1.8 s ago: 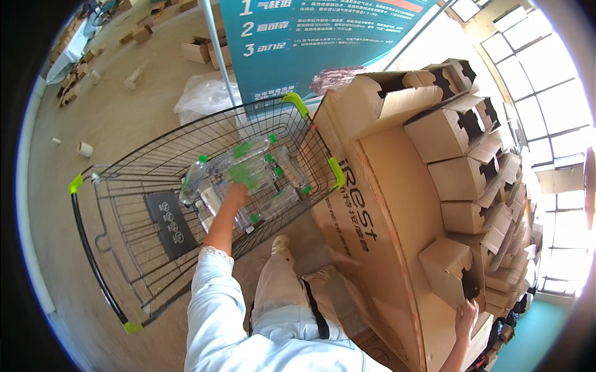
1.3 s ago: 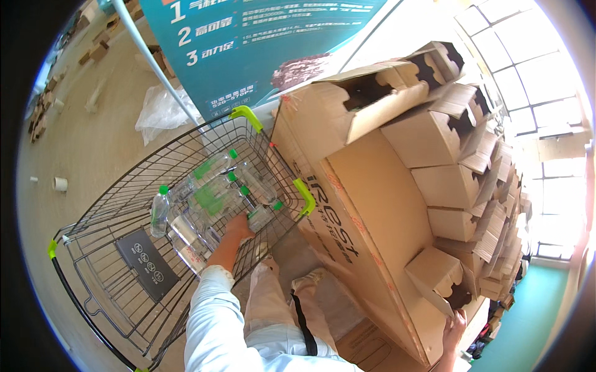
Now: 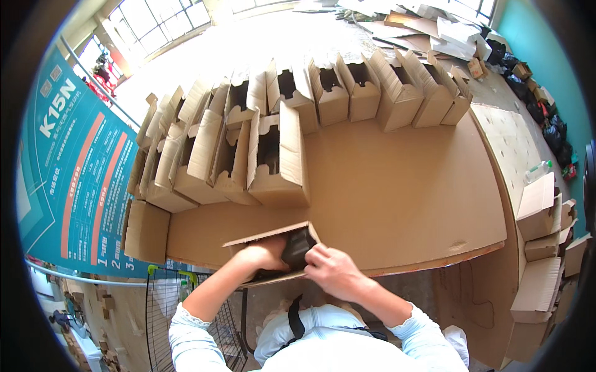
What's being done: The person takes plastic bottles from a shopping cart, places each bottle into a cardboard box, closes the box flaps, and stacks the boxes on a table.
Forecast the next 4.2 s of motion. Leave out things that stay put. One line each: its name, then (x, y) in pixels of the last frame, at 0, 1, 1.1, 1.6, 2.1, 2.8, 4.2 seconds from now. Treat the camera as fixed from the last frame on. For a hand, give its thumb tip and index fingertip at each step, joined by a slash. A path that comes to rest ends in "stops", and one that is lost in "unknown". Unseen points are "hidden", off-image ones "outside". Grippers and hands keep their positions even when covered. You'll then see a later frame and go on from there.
small cardboard box: (277, 253) (265, 253) (264, 256) (286, 246) (355, 169) (323, 138) (327, 142)
large cardboard box: (537, 290) (537, 290) (537, 290) (537, 290) (537, 290) (537, 290) (524, 274)
left hand: (290, 268)/(284, 250) (251, 258)/(232, 236) (252, 259)/(235, 235) (247, 258)/(245, 241) (274, 264)/(273, 252) (285, 263)/(288, 256) (374, 269)/(384, 249)
right hand: (314, 275)/(316, 272) (304, 244)/(295, 206) (301, 258)/(291, 220) (321, 265)/(301, 232) (354, 192)/(366, 163) (319, 172)/(335, 149) (522, 298)/(526, 297)

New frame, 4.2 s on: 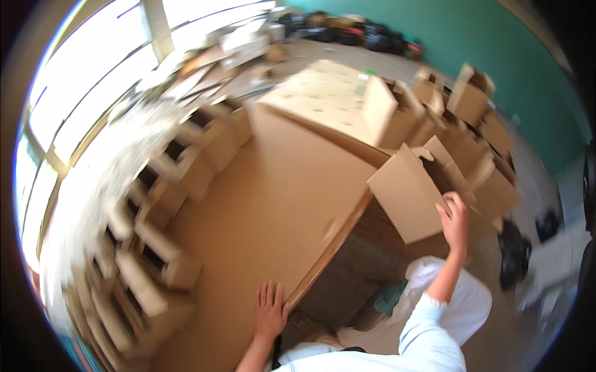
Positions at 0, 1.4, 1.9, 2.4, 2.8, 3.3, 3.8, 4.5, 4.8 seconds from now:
large cardboard box: (419, 191) (205, 371) (211, 364) (190, 367) outside outside (192, 354) (200, 313) (202, 321)
clear plastic bottle with green cap: hidden outside outside hidden (177, 365) (207, 345) outside stops
left hand: (288, 305)/(280, 287) outside outside unknown
right hand: (440, 206)/(444, 201) outside outside (227, 370)/(215, 367) outside/(210, 370) (226, 371)/(211, 367) (224, 357)/(205, 356) (229, 344)/(204, 335) (238, 349)/(212, 341)

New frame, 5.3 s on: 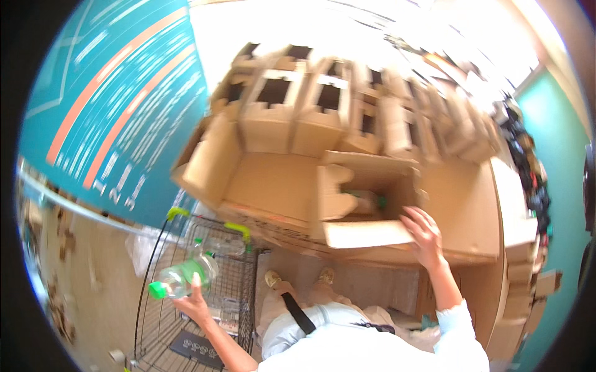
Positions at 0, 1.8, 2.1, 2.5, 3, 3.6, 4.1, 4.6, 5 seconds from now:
large cardboard box: (368, 200) (373, 199) (360, 206) (356, 204) (348, 214) (455, 216) (448, 166) (447, 156) (447, 156)
large cardboard box: (521, 240) (521, 240) (521, 240) (521, 240) (521, 240) (521, 240) (521, 240) (521, 240) (527, 251)
clear plastic bottle with green cap and label: (186, 276) (372, 196) hidden hidden hidden hidden hidden hidden hidden
left hand: (198, 278)/(170, 273) (333, 215)/(316, 180) (328, 214)/(315, 185) (312, 205)/(310, 188) (298, 234)/(296, 221) (428, 215)/(426, 197) (398, 244)/(393, 233) (415, 241)/(414, 233) (432, 257)/(441, 244)
right hand: (412, 238)/(405, 218) (396, 200)/(417, 167) (379, 221)/(380, 181) (384, 235)/(369, 186) (383, 238)/(369, 187) (459, 240)/(477, 212) (441, 173)/(461, 165) (457, 163)/(467, 157) (524, 244)/(535, 247)

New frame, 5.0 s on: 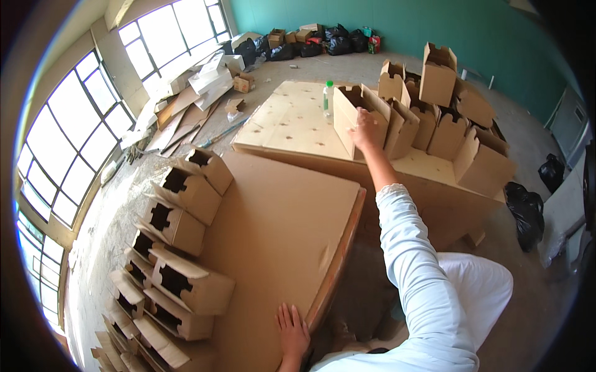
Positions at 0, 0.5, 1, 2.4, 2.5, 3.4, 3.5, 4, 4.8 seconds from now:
large cardboard box: (360, 119) (354, 122) (333, 196) outside outside outside outside outside outside
left hand: (305, 323)/(293, 308) (306, 326)/(293, 310) (304, 320)/(287, 308) outside outside unknown
right hand: (347, 129)/(358, 106) (345, 129)/(352, 131) (384, 190)/(380, 189) outside outside outside outside outside outside

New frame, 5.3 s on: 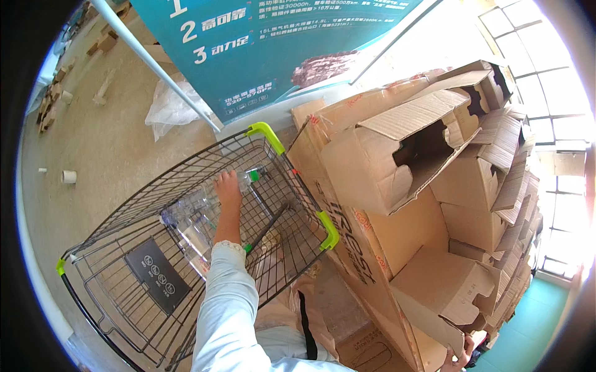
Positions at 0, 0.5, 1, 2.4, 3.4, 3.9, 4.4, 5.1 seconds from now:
large cardboard box: (445, 298) (445, 295) (451, 318) (457, 308) (437, 324) (440, 352) (476, 323) (486, 319)
clear plastic bottle with green cap and label: (235, 183) (203, 215) (502, 310) hidden hidden hidden hidden hidden
left hand: (232, 187)/(232, 174) (207, 217)/(178, 198) (489, 340)/(514, 312) (437, 298)/(459, 255) (415, 307)/(414, 291) (433, 326)/(446, 317) (428, 334)/(436, 325) (414, 355)/(426, 353)
right hand: (450, 346)/(458, 339) (440, 346)/(445, 345) (437, 335)/(445, 336) (454, 321)/(481, 301) (419, 355)/(456, 334) (426, 371)/(449, 366) (463, 329)/(477, 332) outside

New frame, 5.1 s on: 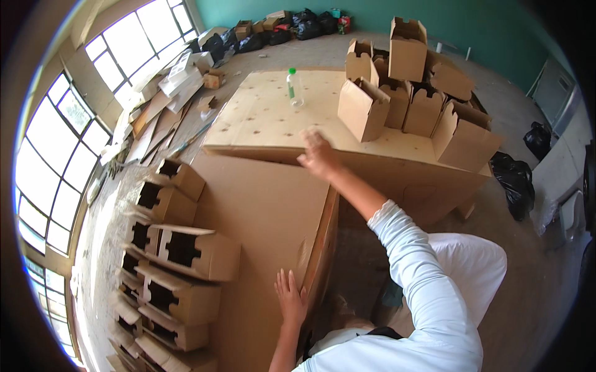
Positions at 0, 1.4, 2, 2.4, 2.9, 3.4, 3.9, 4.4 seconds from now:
small cardboard box: (363, 110) outside outside outside outside outside outside outside
left hand: (304, 288)/(290, 272) outside outside outside outside unknown
right hand: (300, 158)/(303, 132) outside outside outside outside outside outside outside

